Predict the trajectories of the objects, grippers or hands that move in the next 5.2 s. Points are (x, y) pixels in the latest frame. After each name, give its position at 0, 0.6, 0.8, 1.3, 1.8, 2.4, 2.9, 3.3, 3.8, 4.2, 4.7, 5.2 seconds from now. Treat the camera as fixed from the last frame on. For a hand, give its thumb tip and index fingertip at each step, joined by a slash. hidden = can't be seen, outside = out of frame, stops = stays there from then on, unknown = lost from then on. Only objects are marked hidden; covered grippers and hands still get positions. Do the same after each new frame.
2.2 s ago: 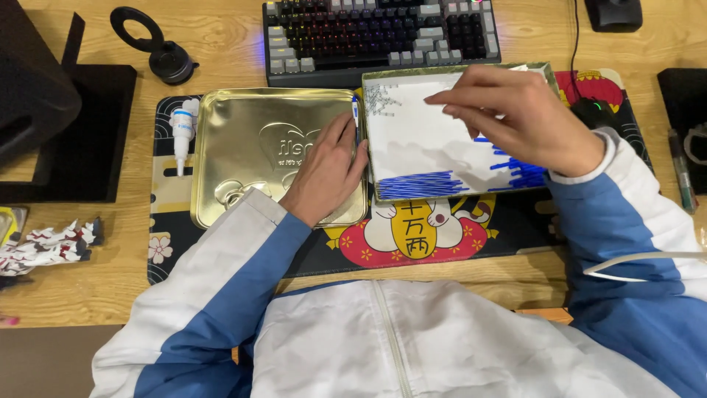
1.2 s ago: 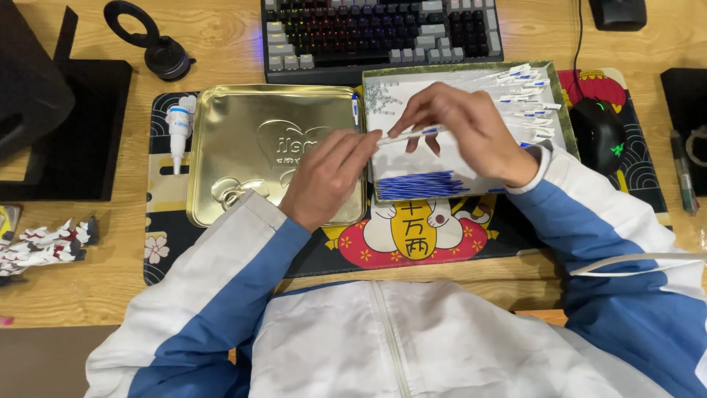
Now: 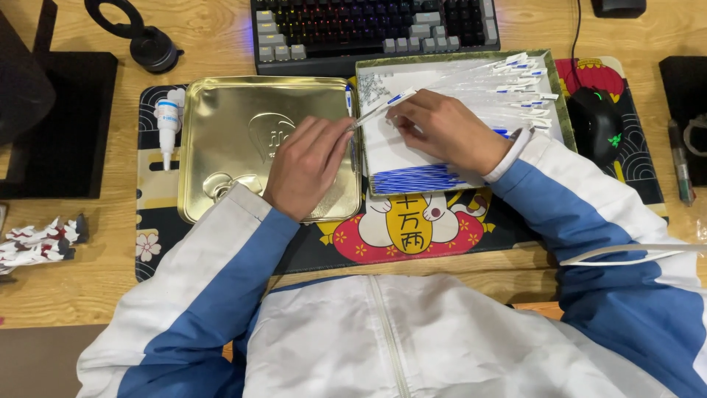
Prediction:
thin blue ink refill: hidden hidden hidden hidden hidden hidden hidden hidden hidden (453, 139) (471, 53) (462, 63)
right hand: (400, 130)/(394, 118) (408, 113)/(395, 116) (402, 113)/(401, 106) (415, 86)/(413, 83) (425, 84)/(425, 88) (391, 160)/(381, 143) (391, 177)/(391, 171) (390, 176)/(390, 172) (393, 142)/(381, 138) (413, 124)/(409, 110) (435, 74)/(416, 80) (421, 87)/(415, 115)

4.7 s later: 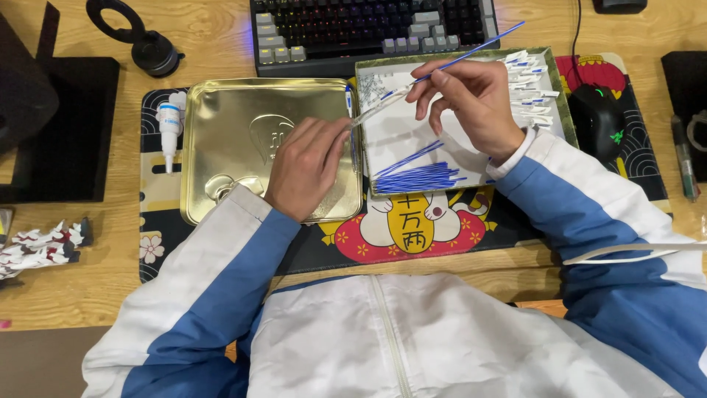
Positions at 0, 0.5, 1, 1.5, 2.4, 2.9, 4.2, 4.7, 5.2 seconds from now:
clear pen barrel with white and blue clip: (376, 108) (375, 113) (371, 121) (363, 107) (369, 116) (374, 119) (386, 132) (384, 124) (385, 123)
thin blue ink refill: (468, 53) (460, 63) (447, 105) (424, 62) (360, 123) (363, 126) (377, 134) (374, 127) (376, 126)
left hand: (346, 136)/(350, 121) (348, 135)/(350, 124) (345, 140)/(352, 128) (344, 137)/(349, 124) (349, 140)/(352, 126) (351, 142)/(356, 127) stops
right hand: (433, 74)/(414, 80) (419, 87)/(414, 115) (406, 127)/(386, 112) (387, 160)/(380, 160) (521, 164)/(514, 151) (521, 152)/(522, 156) (422, 121)/(417, 115) (425, 116)/(423, 107) (430, 112)/(425, 103)

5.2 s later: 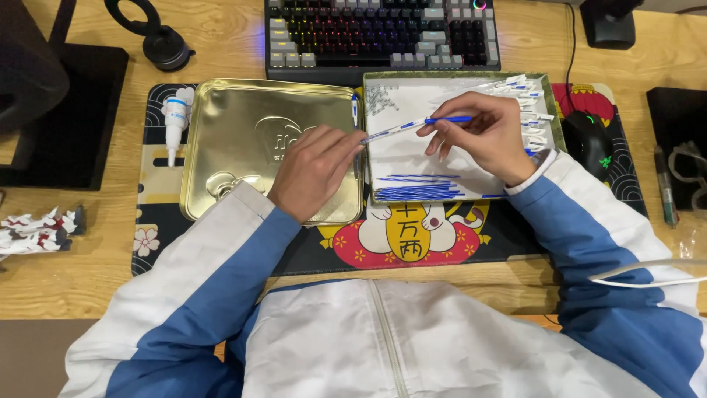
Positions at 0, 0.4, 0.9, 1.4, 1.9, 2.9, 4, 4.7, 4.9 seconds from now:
clear pen barrel with white and blue clip: (392, 132) (392, 131) (393, 136) (395, 142) (399, 153) (409, 162) (335, 133) (342, 134) (352, 138)
thin blue ink refill: (383, 134) (382, 133) (384, 138) (386, 145) (390, 152) (400, 162) hidden hidden hidden
blue pen plunger: (450, 119) (447, 116) (446, 119) (444, 133) (436, 154) (448, 161) (342, 100) (350, 102) (350, 104)
left hand: (357, 149)/(365, 138) (355, 147)/(362, 137) (358, 153)/(368, 141) (361, 154)/(372, 144) (362, 155)/(376, 143) (372, 168)/(379, 158) (337, 156)/(335, 127) (344, 156)/(343, 133) (351, 160)/(352, 135)
right hand: (436, 124)/(432, 115) (433, 122)/(429, 113) (426, 125)/(424, 119) (422, 149)/(418, 136) (443, 156)/(409, 151) (418, 166)/(405, 160) (419, 141)/(396, 136) (425, 124)/(413, 139) (422, 126)/(410, 143)

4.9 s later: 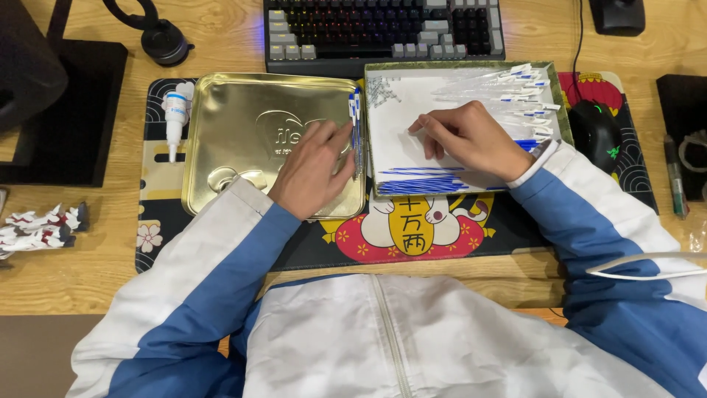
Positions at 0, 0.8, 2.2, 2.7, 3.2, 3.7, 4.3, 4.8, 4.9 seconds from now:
left hand: (354, 153)/(354, 128) (356, 157)/(361, 128) (363, 157)/(360, 121) (361, 152)/(362, 116) (364, 154)/(363, 117) (360, 153)/(361, 117) (359, 149)/(361, 111) (361, 146)/(358, 103) (362, 146)/(359, 103)
right hand: (425, 117)/(413, 136) (421, 121)/(411, 139) (417, 124)/(411, 146) (416, 125)/(407, 141) (417, 125)/(407, 140) (415, 126)/(406, 140) (419, 125)/(408, 135) (478, 107)/(479, 90) (473, 113)/(479, 99)

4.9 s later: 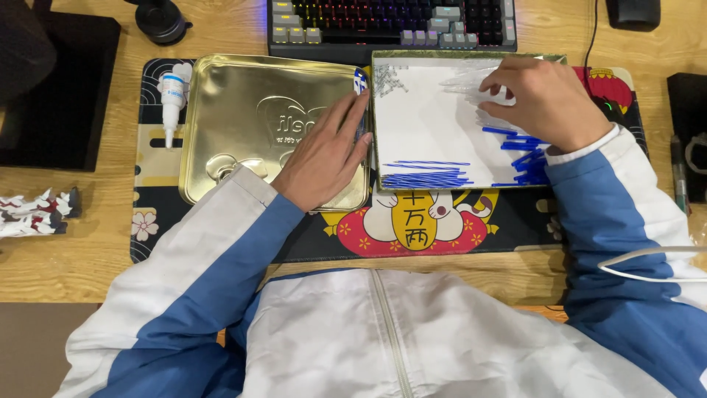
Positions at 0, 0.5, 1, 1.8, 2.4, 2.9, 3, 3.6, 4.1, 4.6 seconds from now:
clear pen barrel with white clip: hidden hidden hidden (438, 104) (391, 131) (398, 111) stops
left hand: (369, 136)/(366, 91) (367, 135)/(368, 93) (357, 124)/(368, 91) (356, 128)/(371, 97) (369, 137)/(385, 125) (359, 125)/(369, 110) (361, 125)/(370, 111) (359, 125)/(370, 112) (360, 126)/(369, 114) (358, 126)/(366, 109)
right hand: (482, 104)/(489, 90) (491, 95)/(497, 89) (478, 82)/(503, 83) (429, 113)/(432, 105) (394, 129)/(383, 124) (402, 124)/(387, 92) (392, 144)/(376, 107) (396, 139)/(384, 113) (415, 117)/(411, 115) (419, 118)/(414, 99)

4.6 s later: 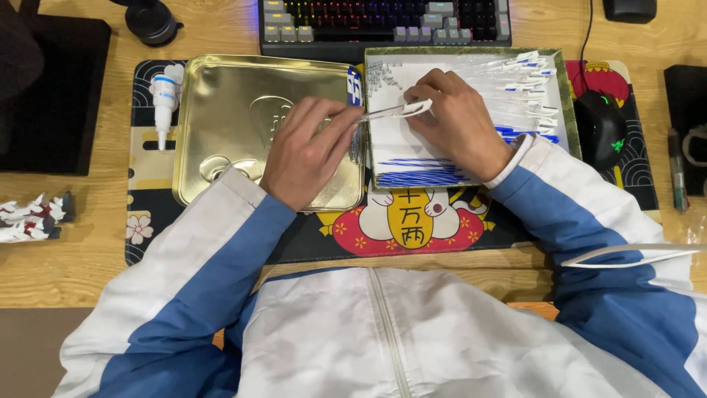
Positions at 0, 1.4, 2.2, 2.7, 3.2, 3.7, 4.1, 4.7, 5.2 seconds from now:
right hand: (414, 116)/(408, 97) (421, 82)/(421, 76) (430, 75)/(433, 72) (426, 77)/(432, 75) (425, 81)/(430, 77) (429, 77)/(435, 77) (422, 86)/(427, 81) (400, 123)/(399, 110) (389, 170)/(391, 165)

